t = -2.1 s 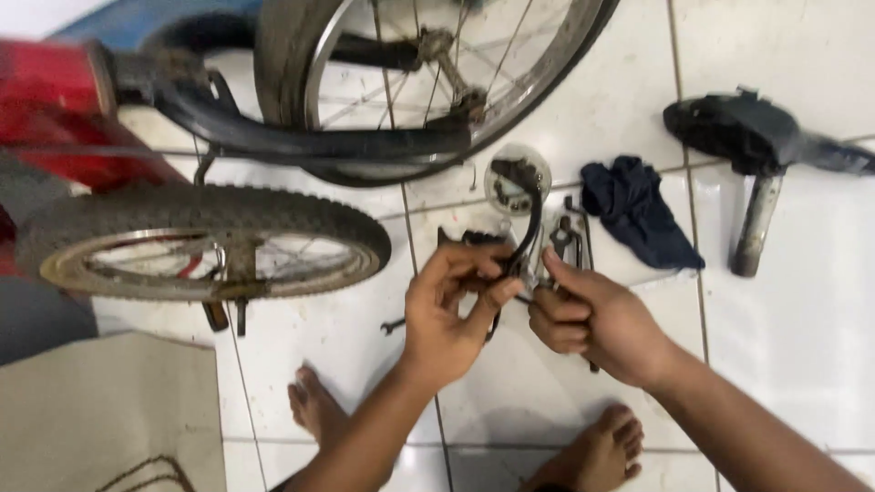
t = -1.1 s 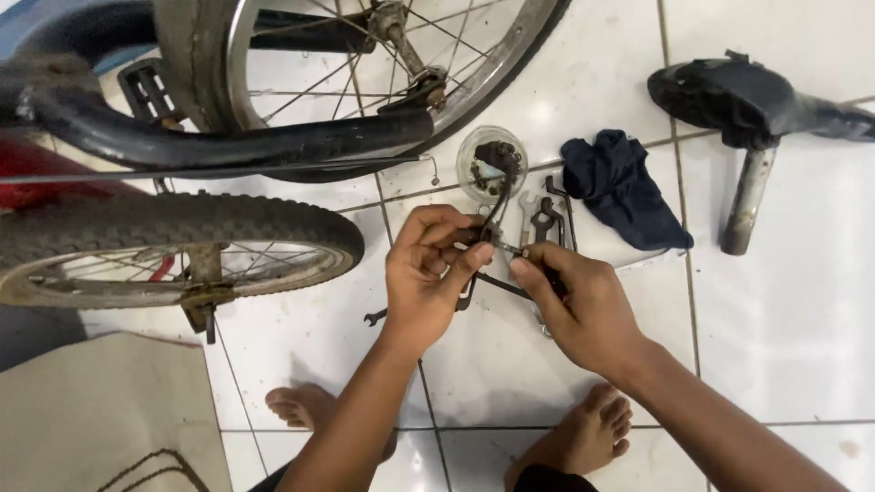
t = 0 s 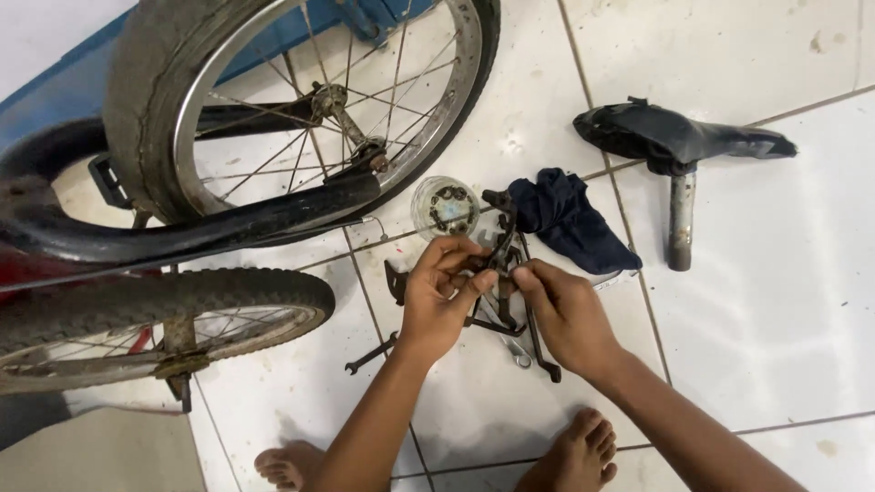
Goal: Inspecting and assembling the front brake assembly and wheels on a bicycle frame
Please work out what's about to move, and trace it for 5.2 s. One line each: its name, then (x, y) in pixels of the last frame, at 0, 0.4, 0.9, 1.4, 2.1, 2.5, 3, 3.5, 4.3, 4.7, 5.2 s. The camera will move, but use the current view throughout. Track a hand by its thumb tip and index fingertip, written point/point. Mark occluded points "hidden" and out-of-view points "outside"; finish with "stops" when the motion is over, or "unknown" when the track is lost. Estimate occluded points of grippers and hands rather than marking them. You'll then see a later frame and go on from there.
black brake caliper: (498, 251) (516, 236) (554, 192) (558, 203) (522, 228) stops
dark navy cloth: (567, 219) (568, 201) (590, 244) (573, 241) (533, 262) (554, 270) stops
left hand: (491, 273)/(477, 254) (506, 265)/(491, 247) (570, 209)/(564, 190) (550, 222)/(570, 191) (481, 303)/(496, 274) (440, 342)/(454, 318) (446, 344)/(454, 322) (477, 361)/(474, 331) (417, 294)/(399, 263) (427, 302)/(401, 266) (426, 292)/(406, 261)
right hand: (515, 269)/(517, 301) (530, 233)/(540, 195) (605, 223)/(605, 214) (558, 249)/(572, 215) (510, 255)/(515, 244) (452, 258)/(451, 243) (444, 271)/(442, 271) (450, 300)/(447, 283) (456, 304)/(450, 290) (458, 298)/(451, 290) (454, 296)/(446, 285)

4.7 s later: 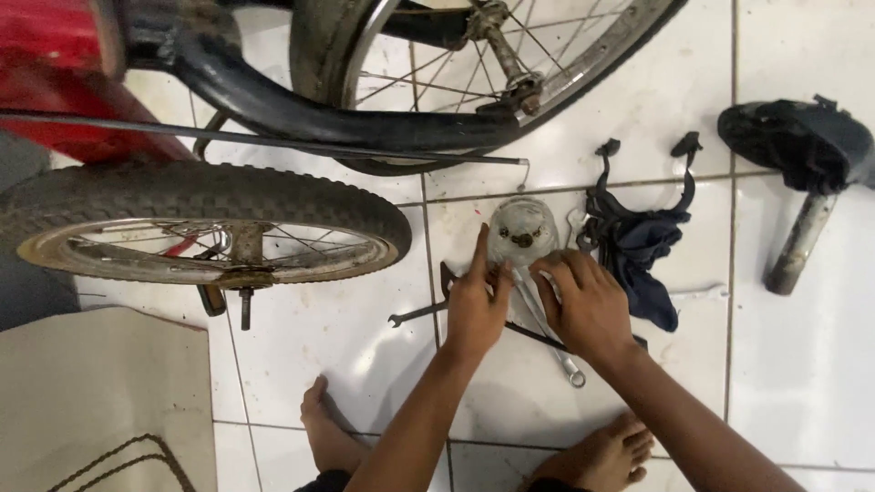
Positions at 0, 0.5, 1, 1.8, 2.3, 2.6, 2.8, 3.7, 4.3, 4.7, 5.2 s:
black brake caliper: (640, 213) (640, 213) (640, 213) (640, 213) (675, 184) (686, 184) (685, 193) (724, 196) (682, 211) stops
dark navy cloth: (643, 264) (643, 264) (643, 264) (643, 264) (685, 239) (694, 232) (707, 236) (745, 243) (698, 257) stops
clear plastic cup of small parts: (522, 232) (522, 232) (522, 232) (522, 232) (545, 213) (572, 206) (588, 210) (628, 216) (606, 234) stops
left hand: (504, 268)/(482, 225) (504, 257)/(483, 221) (488, 310)/(470, 265) (514, 309)/(486, 274) (559, 250)/(511, 189) (587, 247)/(540, 180) (600, 247)/(555, 181) (606, 275)/(577, 204) (423, 375)/(432, 356) (308, 333)/(314, 302) (275, 306)/(267, 308)
right hand: (537, 270)/(535, 260) (535, 267)/(534, 253) (503, 295)/(497, 280) (580, 362)/(583, 319) (622, 233)/(628, 206) (637, 225)/(648, 211) (634, 240)/(651, 217) (619, 271)/(649, 236) (473, 327)/(448, 311) (359, 345)/(318, 314) (236, 253)/(159, 228)

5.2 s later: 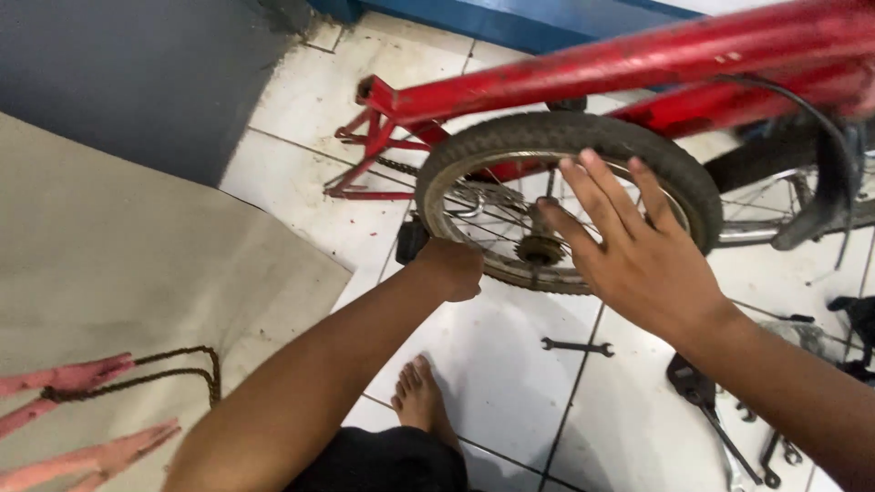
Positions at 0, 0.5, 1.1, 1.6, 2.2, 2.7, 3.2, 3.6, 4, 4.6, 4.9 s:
black brake caliper: outside outside outside outside outside outside outside outside (858, 395) outside outside
dark navy cloth: (855, 376) (855, 376) (855, 376) (855, 376) (855, 376) (855, 376) (855, 376) (855, 376) (845, 433) outside outside
bicycle wheel with knobby tire and sprocket: (563, 202) (584, 217) (557, 248) (603, 309) (724, 343) (581, 307) (545, 352) (573, 377) (585, 351) (571, 357) (520, 353)
black saddle with seat post: (859, 321) (859, 321) (859, 321) (859, 321) (859, 321) (859, 321) outside outside stops
left hand: (466, 285)/(453, 282) (464, 244)/(430, 212) (454, 258)/(454, 218) (506, 295)/(529, 266) (555, 319)/(583, 295) (464, 300)/(484, 278) outside outside (459, 380)/(484, 351) (497, 374)/(502, 380) outside
right hand: (590, 243)/(553, 195) (566, 175)/(572, 120) (573, 248)/(572, 180) (696, 347)/(724, 297) (792, 401)/outside outside outside outside (789, 412)/(828, 388) (848, 378)/outside (850, 370)/outside

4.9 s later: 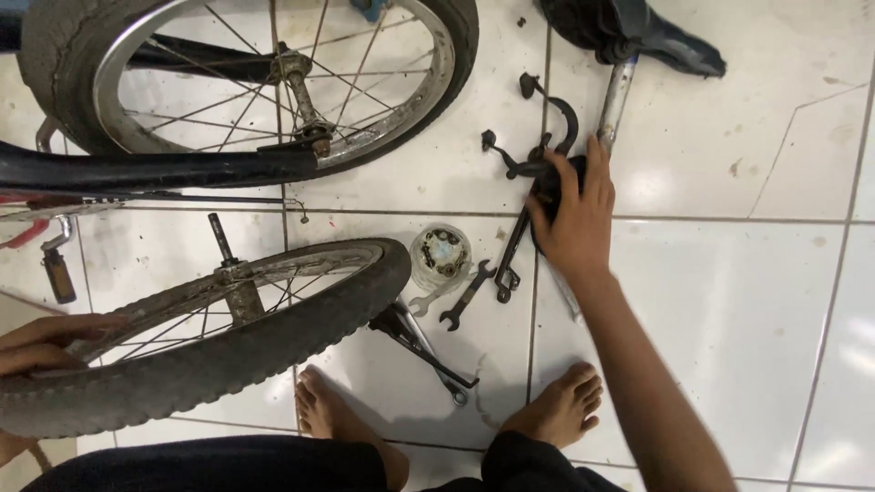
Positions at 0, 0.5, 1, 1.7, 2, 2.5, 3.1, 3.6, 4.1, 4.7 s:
black brake caliper: (540, 153) (542, 134) stops
dark navy cloth: (561, 191) (565, 172) stops
clear plastic cup of small parts: (440, 256) (473, 236) (577, 179) (505, 175) (488, 184) stops
bicycle wheel with knobby tire and sprocket: (219, 331) (237, 307) (242, 317) (258, 291) (282, 282) (258, 280) (326, 325) (676, 60) (699, 18) (808, 81)
left hand: (522, 392)/(529, 395) (109, 394)/(118, 355) (130, 379)/(151, 345) (133, 375)/(153, 314) (163, 341)/(177, 280) (162, 340)/(134, 267) (167, 385)/(121, 332) (516, 108)/(469, 70) (534, 53)/(508, 17) (634, 133)/(619, 107)
right hand: (534, 200)/(551, 152) (507, 248)/(510, 223) (605, 206)/(613, 178) (528, 183)/(549, 168) (479, 262)/(477, 208) (406, 285)/(421, 220) (563, 297)/(570, 230) outside outside outside

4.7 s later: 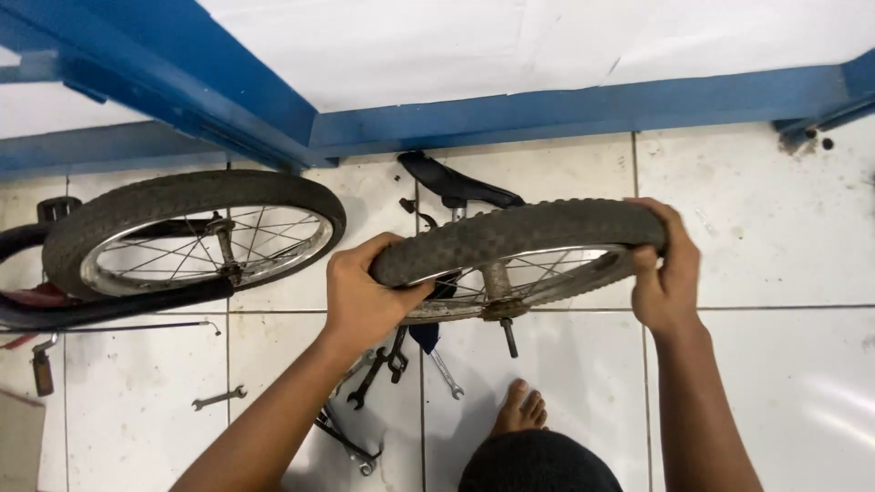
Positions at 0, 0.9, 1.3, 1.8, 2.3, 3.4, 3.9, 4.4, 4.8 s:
bicycle wheel with knobby tire and sprocket: (513, 260) (535, 323) (539, 314) (531, 274) (619, 223) (525, 143) (580, 136) stops
black saddle with seat post: (458, 184) (467, 162) (481, 160) (413, 198) (387, 328) (516, 280) (508, 274) (508, 273) (488, 276)
left hand: (427, 275)/(413, 261) (421, 324)/(415, 294) (426, 318)/(421, 289) (438, 298)/(421, 285) (447, 260)/(433, 240) (468, 142)/(434, 111) (402, 214)/(380, 161) (296, 413)/(295, 387) (255, 426)/(255, 396)
right hand: (639, 256)/(632, 199) (459, 199)/(479, 132) (473, 174)/(484, 138) (460, 208)/(417, 178) (465, 391)/(381, 401) (518, 300)/(504, 261) (489, 288)/(497, 254) (473, 291)/(483, 246) (420, 297)/(412, 269)

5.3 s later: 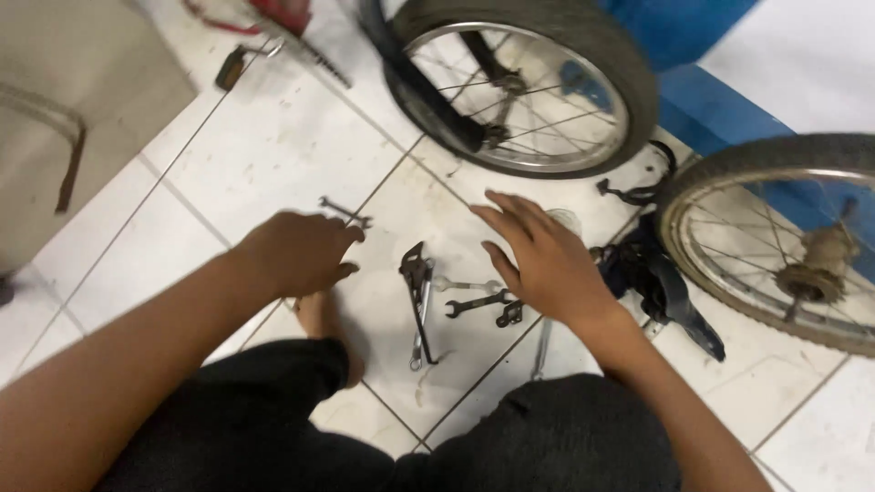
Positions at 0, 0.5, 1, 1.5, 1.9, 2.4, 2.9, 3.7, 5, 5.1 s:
red bicycle frame with front wheel: (287, 16) (287, 16) (287, 16) (287, 16) outside outside outside outside (207, 28) (204, 30)
left hand: (353, 268)/(350, 242) (309, 207)/(306, 190) (200, 59)/(201, 69) (197, 37)/(189, 28) outside outside (187, 1)/(190, 14) outside/(157, 14) (136, 27)/(140, 5) (136, 29)/(134, 1)
right hand: (489, 244)/(476, 209) (382, 160)/(369, 100) (283, 73)/(279, 18) (290, 63)/(315, 13) (302, 56)/outside (298, 42)/outside (299, 65)/(356, 12) (338, 98)/(376, 87) (251, 140)/(273, 52) (249, 147)/(271, 57)

